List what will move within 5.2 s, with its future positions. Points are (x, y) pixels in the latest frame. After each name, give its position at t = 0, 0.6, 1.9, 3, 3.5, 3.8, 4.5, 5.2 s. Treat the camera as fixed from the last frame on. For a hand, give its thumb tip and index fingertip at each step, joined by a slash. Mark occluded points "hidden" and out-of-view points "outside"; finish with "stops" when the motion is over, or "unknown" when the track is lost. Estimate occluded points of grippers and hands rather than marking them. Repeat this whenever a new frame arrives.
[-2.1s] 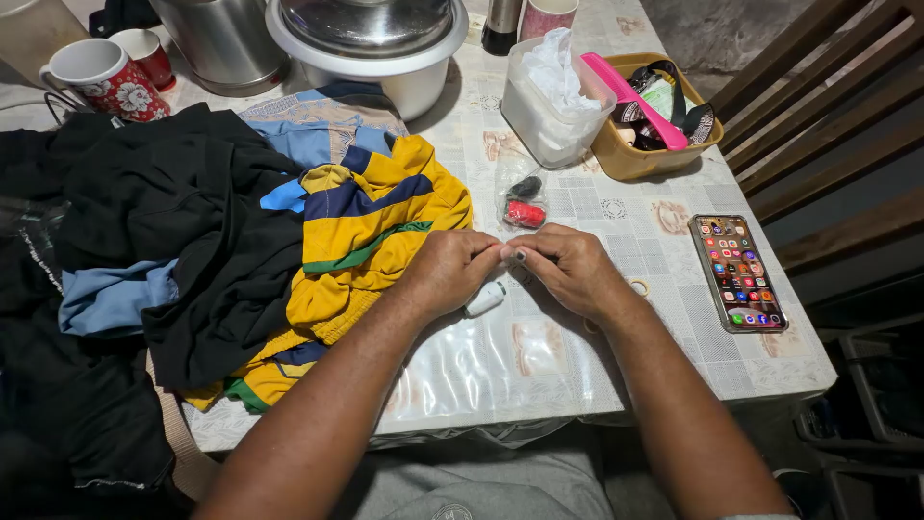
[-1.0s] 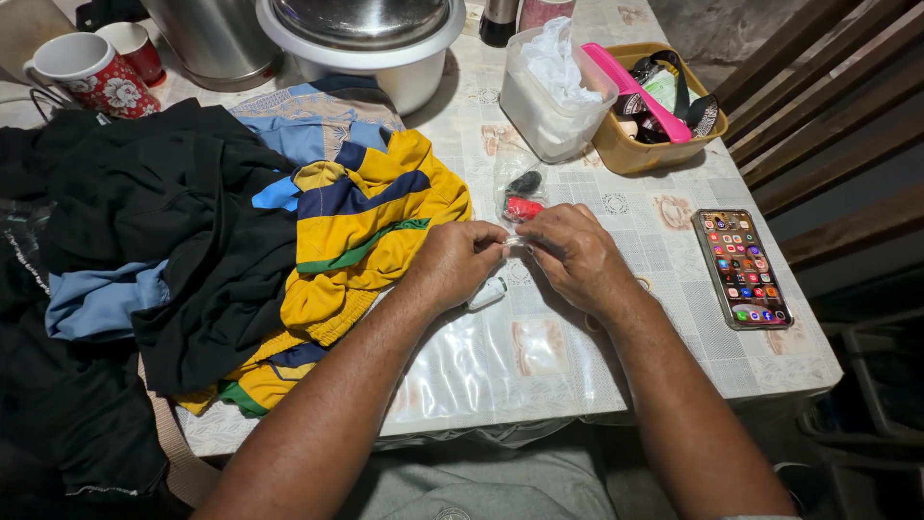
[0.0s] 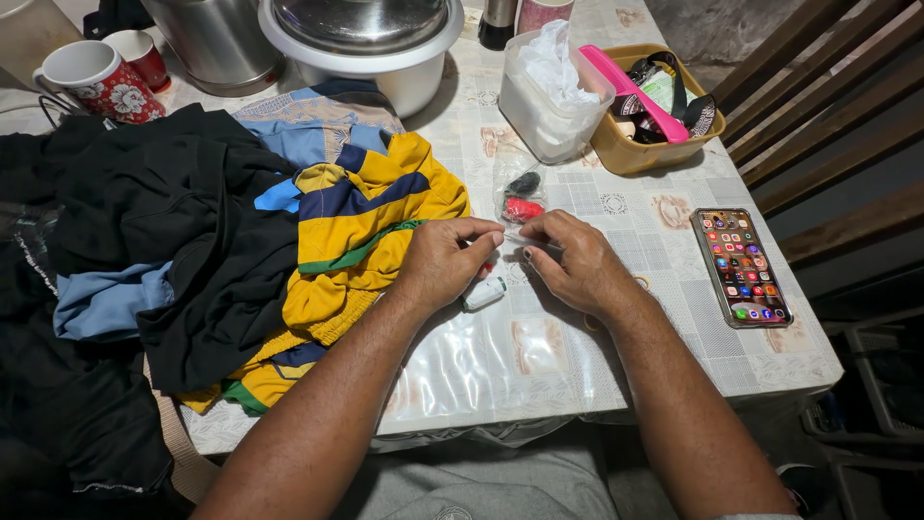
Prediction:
clear plastic needle tube: (518, 241) (520, 237) (511, 235) (509, 240) (517, 228) stops
left hand: (501, 239)/(507, 231) (475, 214)/(477, 217) (484, 236)/(502, 233) (487, 236)/(494, 229) (500, 210)/(498, 199) (502, 199)/(499, 188) (479, 196)/(483, 194) (482, 203)/(490, 189)
right hand: (529, 255)/(527, 236) (533, 252)/(530, 233) (529, 254)/(516, 229) (522, 253)/(521, 234) (519, 248)/(519, 218) (521, 240)/(522, 212) (521, 247)/(519, 221) (525, 249)/(508, 207)

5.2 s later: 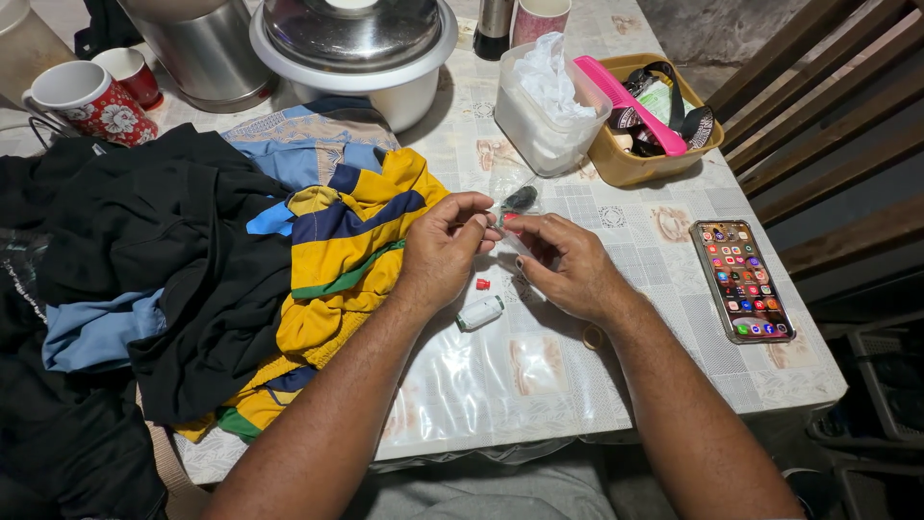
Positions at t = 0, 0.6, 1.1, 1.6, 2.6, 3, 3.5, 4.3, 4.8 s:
clear plastic needle tube: (517, 244) (509, 248) (511, 250) (510, 242) (514, 247) (529, 265) (527, 241) (538, 227) (523, 241)
left hand: (481, 219)/(490, 204) (500, 241)/(500, 226) (503, 237)/(505, 235) (485, 212)/(487, 209) (476, 208)/(477, 201) (499, 226)/(499, 221) (512, 235)/(517, 225) (486, 240)/(509, 226) (493, 226)/(497, 217)
right hand: (526, 265)/(508, 222) (520, 255)/(509, 233) (521, 257)/(513, 248) (524, 254)/(519, 247) (515, 259)/(509, 236) (521, 245)/(509, 225) (539, 231)/(529, 232) (561, 228)/(560, 212) (545, 253)/(528, 235)

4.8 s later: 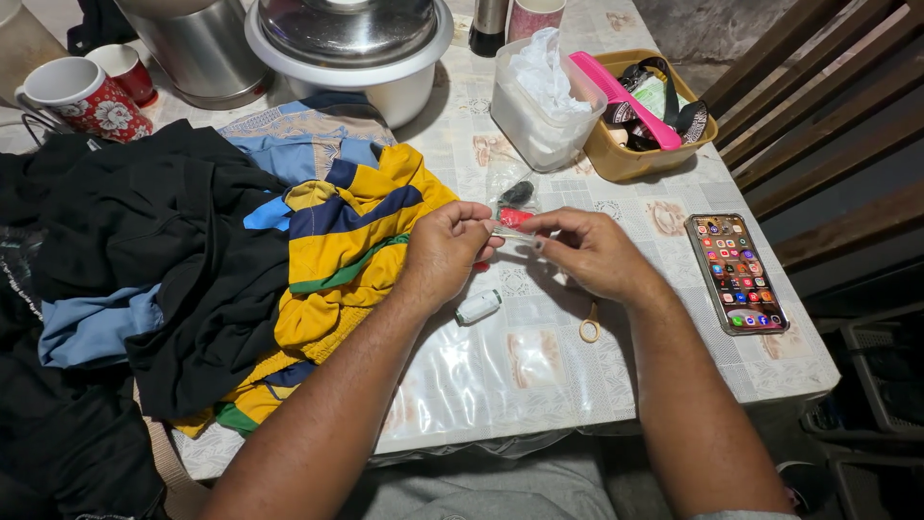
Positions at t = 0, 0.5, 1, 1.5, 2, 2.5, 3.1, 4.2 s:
clear plastic needle tube: (520, 238) (513, 238) (515, 244) (518, 248) (521, 246) (536, 249) (564, 229) (563, 228)
bunch of sewing needles: (508, 234) (508, 227) (508, 218) (516, 213) (518, 196) (490, 185) (497, 208) (521, 205)
left hand: (489, 223)/(494, 214) (500, 210)/(495, 197) (503, 204)/(502, 192) (514, 193)/(518, 179) (510, 164)/(511, 151) (463, 143)/(463, 132) (483, 182)/(482, 170) (515, 202)/(509, 184)
right hand: (541, 249)/(525, 232) (514, 256)/(507, 239) (513, 251)/(507, 234) (519, 253)/(507, 226) (520, 251)/(512, 228) (534, 242)/(526, 217) (540, 225)/(533, 225) (530, 229)/(525, 236)

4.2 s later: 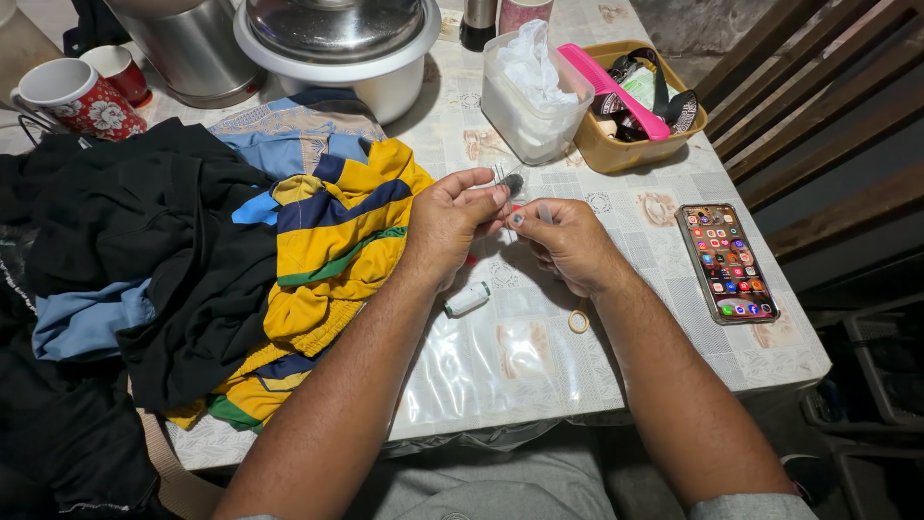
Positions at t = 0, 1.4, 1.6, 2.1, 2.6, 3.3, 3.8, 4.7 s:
clear plastic needle tube: (547, 218) (547, 219) (549, 219) (545, 221) (544, 223) (556, 238) (510, 208) (522, 240)
bunch of sewing needles: (505, 196) (500, 199) (501, 199) (504, 208) (495, 213) (499, 224) (495, 232) (495, 219)
left hand: (499, 194)/(494, 176) (497, 194)/(486, 170) (497, 196)/(486, 172) (492, 194)/(498, 183) (494, 201)/(498, 190) (479, 200)/(498, 201) (477, 201)/(497, 203) (486, 206)/(487, 189)
right hand: (515, 220)/(511, 227) (517, 220)/(516, 229) (517, 219)/(515, 227) (516, 223)/(510, 232) (512, 229)/(517, 237) (546, 209)/(522, 214) (510, 210)/(503, 194) (522, 246)/(523, 232)

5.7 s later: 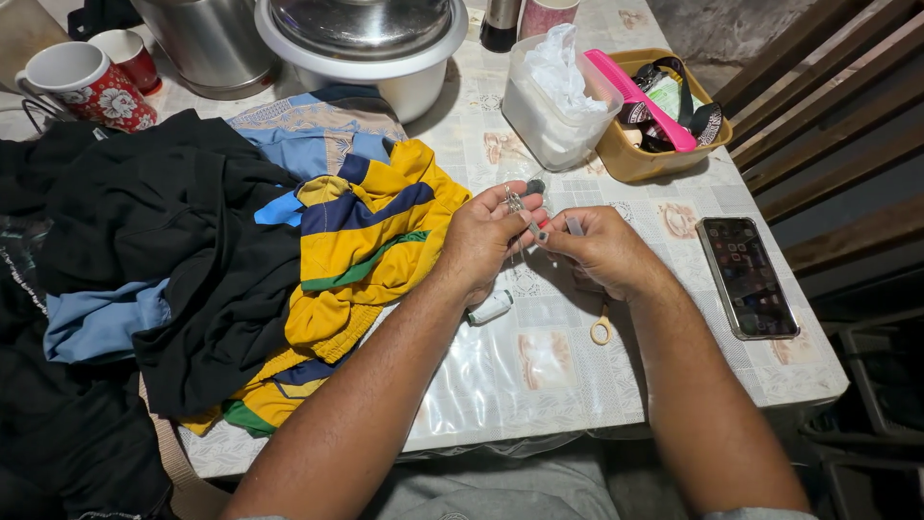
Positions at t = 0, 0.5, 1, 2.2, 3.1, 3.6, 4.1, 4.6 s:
clear plastic needle tube: (576, 230) (583, 231) (597, 271) (583, 239) (585, 226) (581, 228) (581, 225) (596, 244)
bunch of sewing needles: (525, 218) (525, 219) (524, 224) (524, 224) (543, 267) (543, 271) (530, 269) (521, 241)
left hand: (526, 212)/(526, 188) (520, 211)/(522, 187) (518, 210)/(522, 193) (521, 207)/(519, 187) (547, 249)/(534, 209) (547, 252)/(547, 220) (543, 244)/(556, 223) (518, 215)/(527, 199)
right hand: (543, 238)/(545, 245) (549, 237)/(547, 251) (557, 232)/(548, 243) (547, 249)/(549, 258) (552, 232)/(548, 235) (544, 235)/(547, 243) (546, 226)/(543, 233) (562, 210)/(550, 216)

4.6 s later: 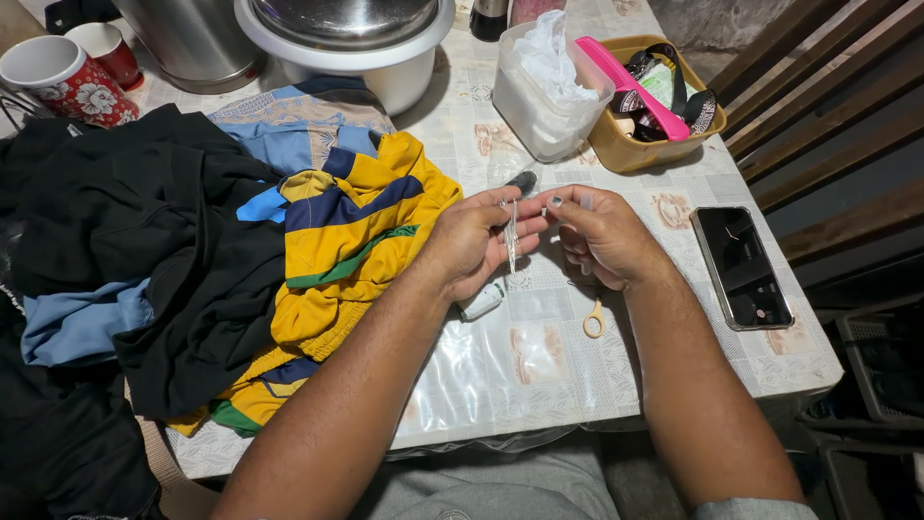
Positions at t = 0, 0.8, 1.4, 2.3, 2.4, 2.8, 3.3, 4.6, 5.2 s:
clear plastic needle tube: (586, 235) (558, 237) (557, 238) (556, 237) (561, 233) (567, 230) (567, 232) (558, 243) (560, 239)
left hand: (507, 207)/(517, 191) (506, 212)/(507, 174) (500, 205)/(505, 176) (497, 199)/(504, 176) (497, 199)/(502, 177) (499, 198)/(507, 176) (500, 196)/(510, 178) (472, 170)/(515, 179) (475, 175)/(508, 181)
right hand: (552, 201)/(539, 208) (520, 248)/(518, 258) (526, 252)/(522, 262) (522, 246)/(520, 265) (527, 236)/(522, 266) (537, 238)/(531, 252) (536, 243)/(527, 258) (521, 273)/(520, 271) (522, 259)/(522, 269)

